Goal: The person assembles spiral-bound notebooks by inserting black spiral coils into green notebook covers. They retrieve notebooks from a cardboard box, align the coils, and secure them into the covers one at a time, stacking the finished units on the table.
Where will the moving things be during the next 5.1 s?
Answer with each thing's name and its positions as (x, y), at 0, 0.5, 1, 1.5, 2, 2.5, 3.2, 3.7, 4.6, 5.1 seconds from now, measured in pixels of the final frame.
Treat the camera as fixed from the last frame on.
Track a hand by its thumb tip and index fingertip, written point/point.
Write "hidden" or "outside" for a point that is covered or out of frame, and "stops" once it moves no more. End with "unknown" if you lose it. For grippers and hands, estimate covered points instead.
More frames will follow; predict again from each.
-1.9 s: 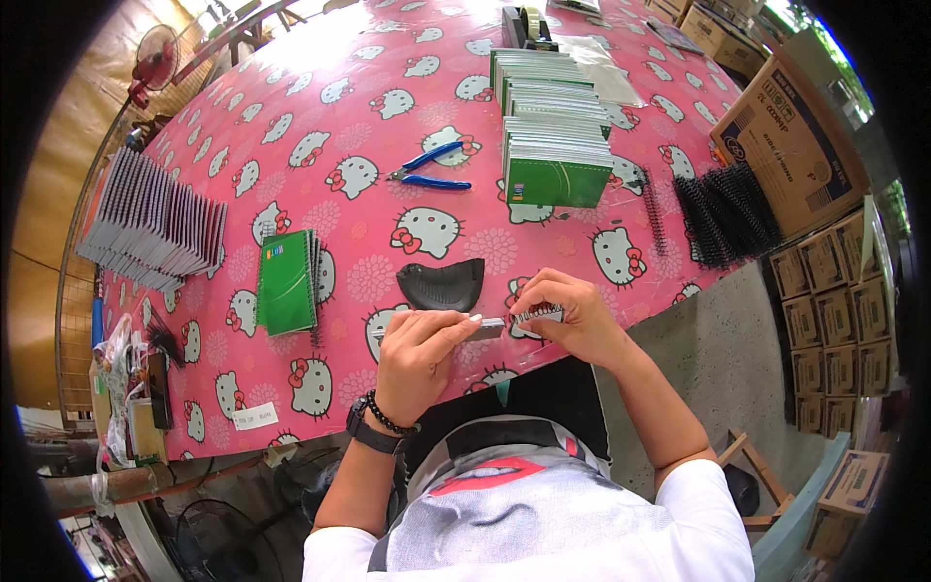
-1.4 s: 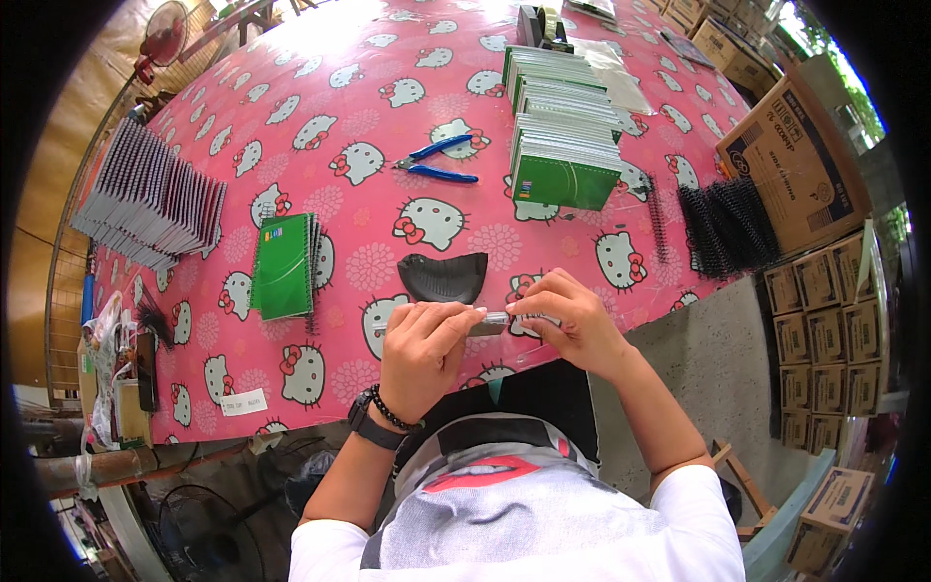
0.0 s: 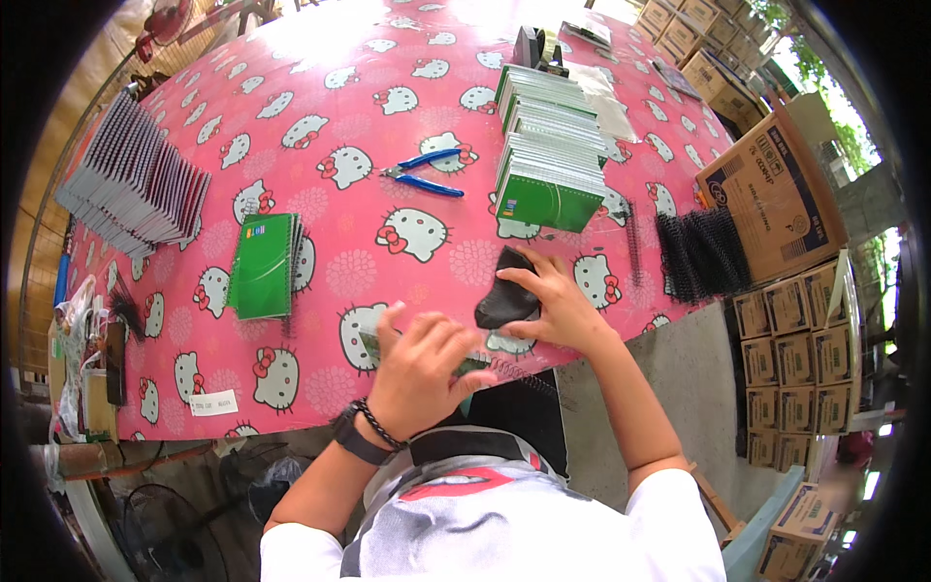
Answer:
black curved rubber pad: (508, 294) (501, 356) (472, 342) (449, 316) (423, 324) (447, 267) (447, 267) (417, 254) (430, 251) (430, 251)
green notebook: (422, 354) (430, 354) (418, 346) (433, 347) (436, 347) (440, 343) (379, 329) (258, 266) (248, 263) (248, 263)
green notebook: (548, 204) (548, 204) (548, 204) (548, 204) (548, 204) (548, 204) (548, 204) (548, 204) (541, 197) (443, 333)
black spiral coil: (518, 377) (543, 383) (499, 379) (462, 357) (454, 356) (446, 316) (369, 319) (287, 267) (271, 265) (271, 265)
left hand: (478, 368)/(468, 346) (446, 362)/(434, 350) (438, 361)/(404, 329) (437, 358)/(409, 331) (445, 356)/(410, 327) (440, 331)/(420, 315) (364, 316)/(342, 307) (273, 292)/(228, 284) (431, 280)/(412, 230) (429, 337)/(410, 307)
right hand: (507, 331)/(507, 275) (517, 368)/(491, 338) (511, 347)/(486, 328) (466, 337)/(462, 313) (451, 340)/(434, 318) (425, 339)/(426, 304) (386, 349)/(373, 291) (427, 293)/(427, 234) (559, 190)/(560, 175) (476, 310)/(478, 297)

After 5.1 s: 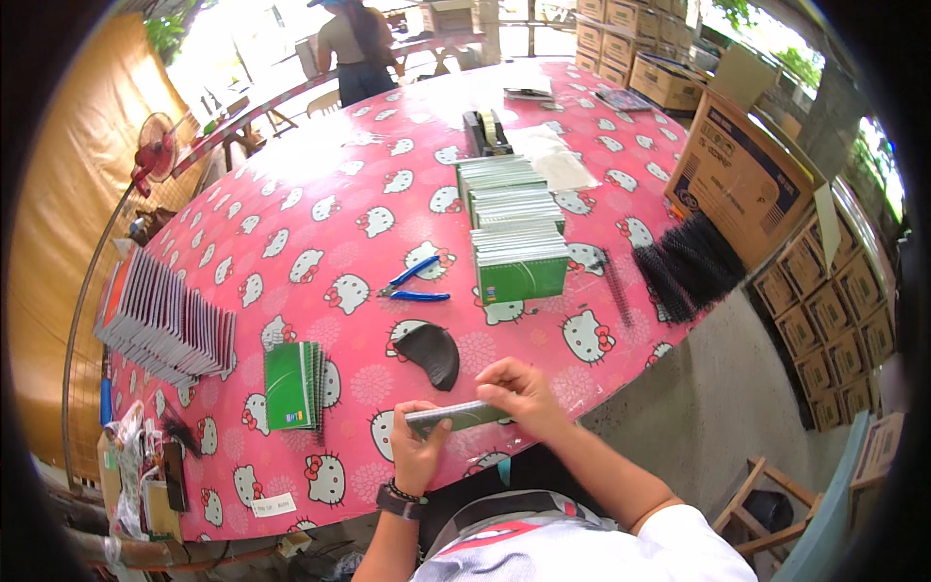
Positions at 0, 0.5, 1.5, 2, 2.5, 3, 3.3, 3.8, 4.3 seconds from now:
green notebook: (458, 418) (455, 414) (451, 409) (447, 413) (420, 430) hidden hidden hidden hidden
black spiral coil: hidden hidden (492, 378) (508, 397) (514, 441) hidden hidden hidden hidden
left hand: (449, 423)/(428, 402) (451, 424)/(468, 405) (460, 413)/(465, 394) (466, 413)/(467, 398) (495, 431)/(486, 419) (461, 433)/(452, 417) (525, 421)/(519, 403) (548, 408)/(542, 389) (549, 397)/(541, 378)
right hand: (480, 394)/(479, 382) (584, 271)/(585, 272) (489, 378)/(483, 360) (501, 408)/(489, 394) (459, 389)/(421, 349) (420, 380)/(417, 348) (453, 385)/(459, 353) (462, 403)/(470, 371) (471, 392)/(480, 359)

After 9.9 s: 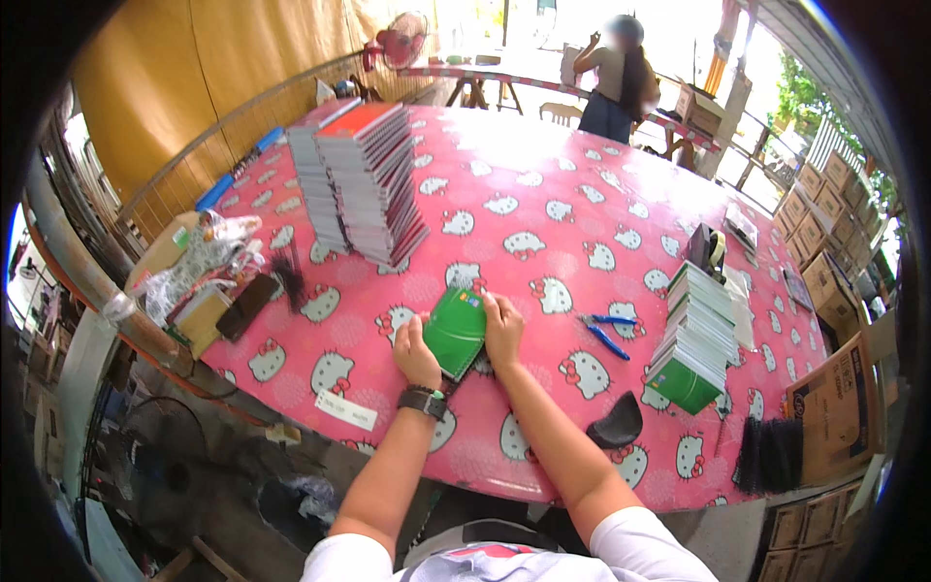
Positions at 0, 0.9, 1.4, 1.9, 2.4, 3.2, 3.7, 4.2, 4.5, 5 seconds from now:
green notebook: (684, 386) (684, 386) (684, 386) (684, 386) (684, 386) (684, 386) (676, 376) (576, 441) (580, 448) (551, 449)
black spiral coil: (471, 354) (472, 346) (475, 333) (471, 337) (471, 331) (481, 335) stops
left hand: (416, 319)/(425, 318) (404, 318)/(407, 308) (425, 363)/(417, 284) (425, 344)/(428, 293) (402, 342)/(415, 309) (466, 342)/(435, 259) (600, 413)/(593, 360) (560, 443)/(556, 413) (584, 460)/(609, 446) (553, 460)/(582, 449)
right hand: (486, 296)/(484, 299) (477, 289)/(475, 279) (482, 317)/(465, 271) (486, 324)/(460, 267) (516, 317)/(505, 254) (602, 386)/(609, 356) (684, 376)/(685, 366) (611, 431)/(615, 418) (715, 397)/(712, 392) (670, 442)/(672, 425)

